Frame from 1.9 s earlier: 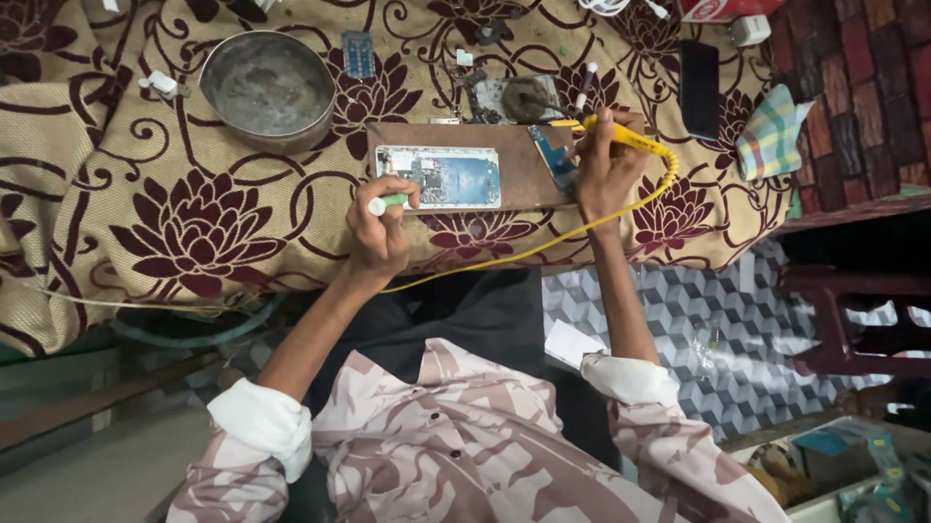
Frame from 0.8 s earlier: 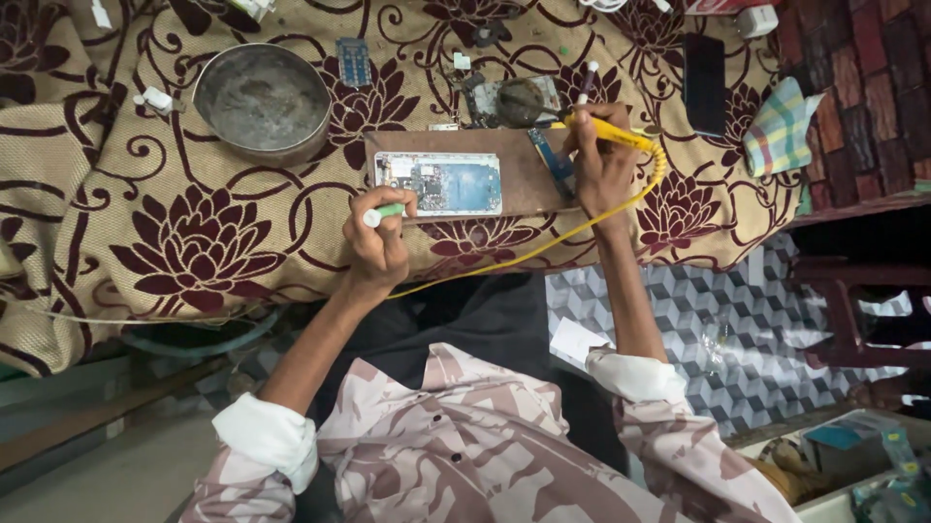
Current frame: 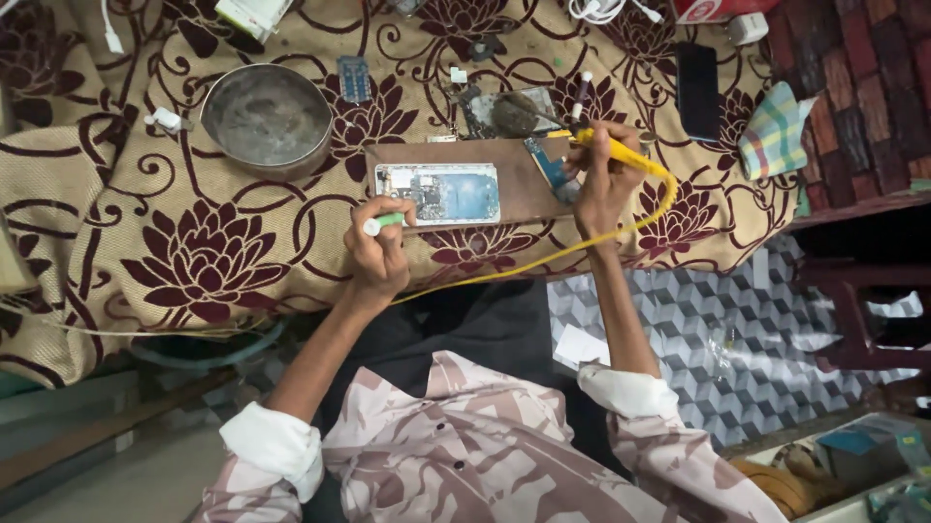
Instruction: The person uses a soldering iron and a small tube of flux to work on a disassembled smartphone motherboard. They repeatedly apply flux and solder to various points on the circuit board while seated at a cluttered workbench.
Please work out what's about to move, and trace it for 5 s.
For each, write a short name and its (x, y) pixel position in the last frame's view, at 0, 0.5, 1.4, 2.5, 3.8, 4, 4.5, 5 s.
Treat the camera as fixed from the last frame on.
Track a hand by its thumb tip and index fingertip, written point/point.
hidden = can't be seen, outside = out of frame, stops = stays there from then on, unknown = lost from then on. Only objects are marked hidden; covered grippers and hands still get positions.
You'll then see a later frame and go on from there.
yellow soldering iron: (602, 144) (591, 205) (617, 216) (604, 213) (590, 187) (586, 184) (591, 157) (591, 189)
left hand: (394, 217)/(395, 200) (398, 227)/(395, 208) (390, 230)/(386, 210) stops
right hand: (601, 130)/(594, 130) (591, 198)/(576, 190) (630, 205)/(615, 205) (616, 199)/(607, 204) (574, 160)/(582, 188) (574, 165)/(581, 189) (568, 139)/(571, 163) (588, 170)/(584, 177)

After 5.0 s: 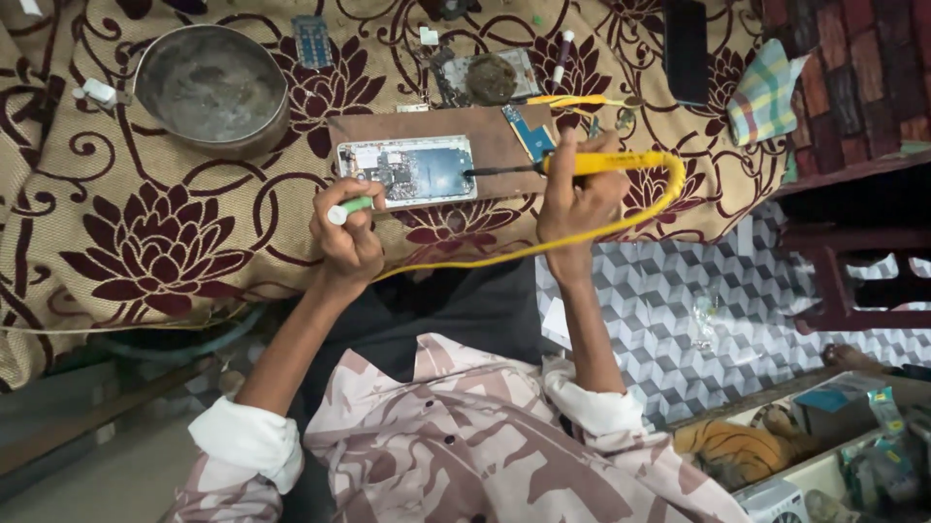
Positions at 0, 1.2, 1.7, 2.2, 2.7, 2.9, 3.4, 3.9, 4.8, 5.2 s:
yellow soldering iron: (579, 163) (599, 112) (595, 107) (599, 102) (592, 102) (592, 97) (606, 105) (587, 193) stops
right hand: (576, 142)/(572, 149) (597, 94)/(592, 104) (586, 89)/(585, 96) (588, 80)/(586, 93) (578, 83)/(580, 96) (577, 77)/(574, 90) (589, 92)/(590, 89) (590, 182)/(572, 179) (580, 188)/(576, 190) (582, 184)/(578, 187)

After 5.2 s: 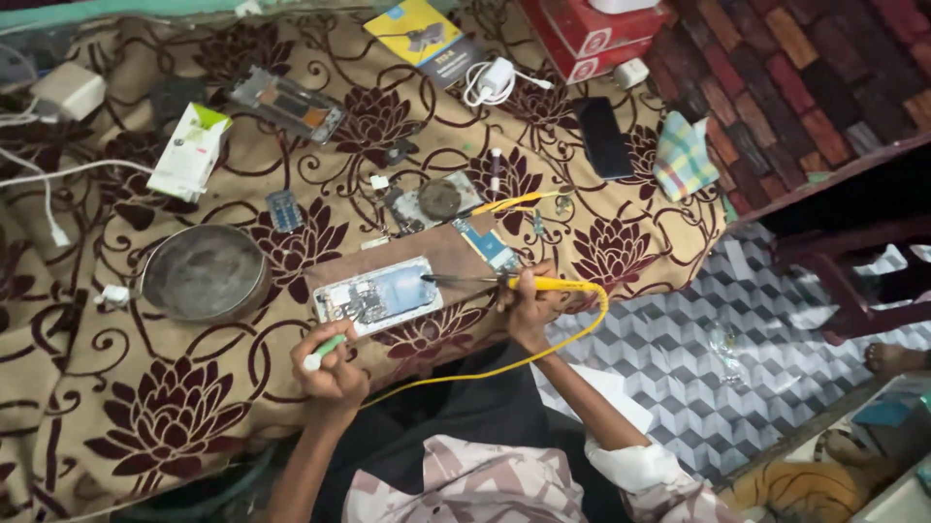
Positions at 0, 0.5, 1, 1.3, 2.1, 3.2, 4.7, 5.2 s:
yellow soldering iron: (537, 283) (536, 285) (535, 285) (535, 285) (509, 248) (489, 246) (532, 286) (503, 229)
left hand: (340, 344)/(326, 330) (333, 344)/(324, 332) (329, 357)/(326, 333) stops
right hand: (530, 275)/(530, 278) (531, 275)/(526, 279) (527, 273)/(527, 281) (528, 272)/(528, 280) (496, 236)/(507, 252) (453, 248)/(466, 257) (525, 284)/(528, 272) (489, 231)/(493, 220)

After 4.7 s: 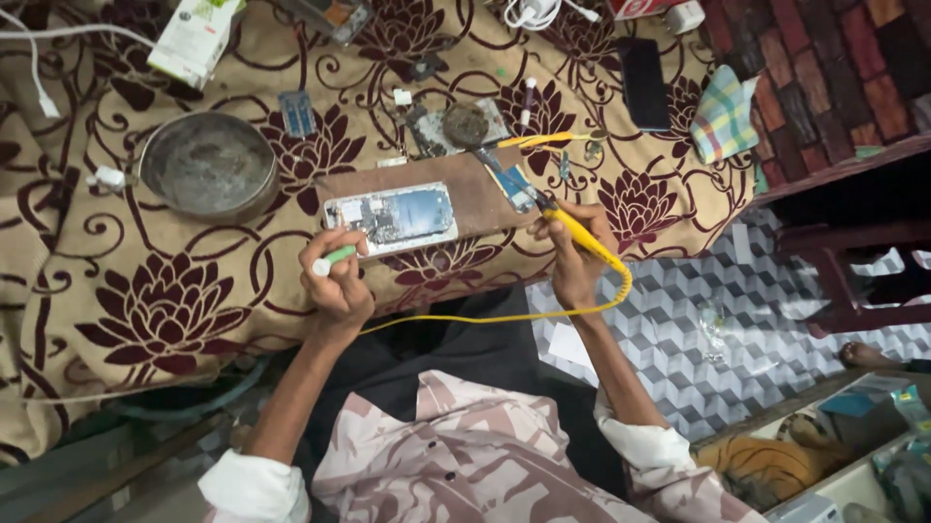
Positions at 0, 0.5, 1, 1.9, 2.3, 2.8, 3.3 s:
yellow soldering iron: (564, 221) (541, 157) (536, 156) (569, 223) (561, 222) stops
right hand: (558, 219)/(562, 207) (526, 157)/(531, 145) (517, 160)/(524, 145) (576, 208)/(558, 211) (569, 211)/(554, 213) (563, 207)/(550, 215) (559, 204)/(547, 214)

